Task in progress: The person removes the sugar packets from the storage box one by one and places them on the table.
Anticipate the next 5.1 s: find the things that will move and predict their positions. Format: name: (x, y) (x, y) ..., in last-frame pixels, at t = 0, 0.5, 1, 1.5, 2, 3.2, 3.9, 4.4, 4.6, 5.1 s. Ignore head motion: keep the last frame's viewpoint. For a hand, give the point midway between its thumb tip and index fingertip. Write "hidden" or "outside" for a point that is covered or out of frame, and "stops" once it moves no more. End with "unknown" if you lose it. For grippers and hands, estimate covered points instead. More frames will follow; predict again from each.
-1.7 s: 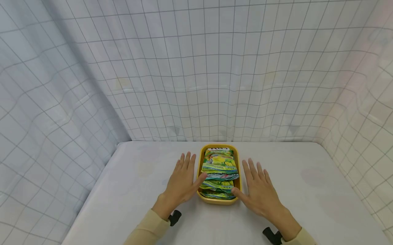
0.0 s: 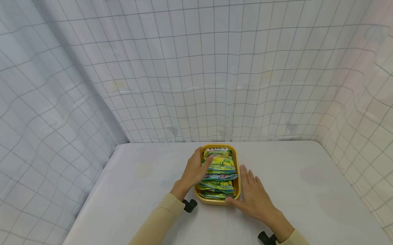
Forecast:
green and yellow Fox's candy packet: (219, 162) (219, 162) (219, 162) (219, 162) (220, 162) (220, 161) (217, 159) (212, 156) (207, 155) (194, 154)
left hand: (201, 151) (201, 151) (205, 158) (209, 163) (209, 158) (209, 158) (205, 156) (197, 154) (193, 154) (179, 153)

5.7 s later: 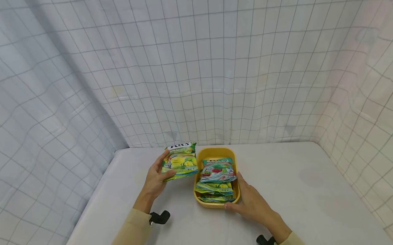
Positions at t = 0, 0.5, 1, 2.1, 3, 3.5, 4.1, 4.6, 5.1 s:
green and yellow Fox's candy packet: (181, 160) (175, 163) (179, 169) (181, 173) stops
left hand: (166, 160) (162, 163) (167, 167) (171, 174) (165, 166) (169, 158) (177, 153) (186, 152) (193, 153)

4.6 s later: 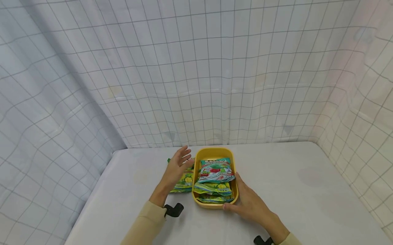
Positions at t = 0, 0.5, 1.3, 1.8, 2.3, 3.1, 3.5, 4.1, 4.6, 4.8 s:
left hand: (184, 152) (191, 153) (201, 161) (203, 164) (206, 167) (206, 168) (207, 165) (209, 165) (206, 165) (204, 166)

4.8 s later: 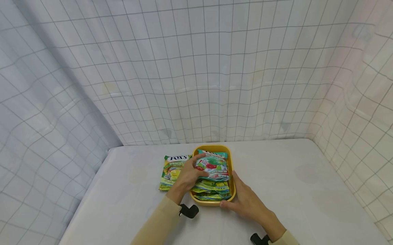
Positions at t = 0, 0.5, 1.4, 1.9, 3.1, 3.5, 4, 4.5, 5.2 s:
teal Fox's candy packet: (212, 165) (206, 166) (189, 164) (178, 164) (151, 167) (145, 170) (144, 174) stops
left hand: (201, 163) (194, 164) (176, 164) (165, 164) (138, 168) (132, 170) (131, 174) (133, 177) (131, 175)

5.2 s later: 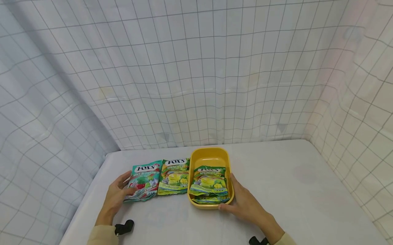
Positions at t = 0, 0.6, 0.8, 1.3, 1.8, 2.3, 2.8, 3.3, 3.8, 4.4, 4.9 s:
left hand: (129, 179) (134, 170) (137, 168) (146, 164) (158, 161) (175, 163) (185, 166) (192, 169) (197, 171) (200, 173) (200, 173)

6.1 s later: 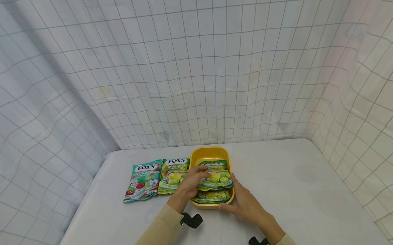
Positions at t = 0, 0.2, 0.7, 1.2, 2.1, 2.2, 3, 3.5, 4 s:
green and yellow Fox's candy packet: (214, 176) (214, 175) (213, 174) (212, 173) (202, 175) (200, 176) (182, 182) (173, 186) (165, 198)
left hand: (204, 171) (205, 169) (206, 169) (203, 169) (193, 173) (191, 173) (173, 180) (163, 184) (156, 194)

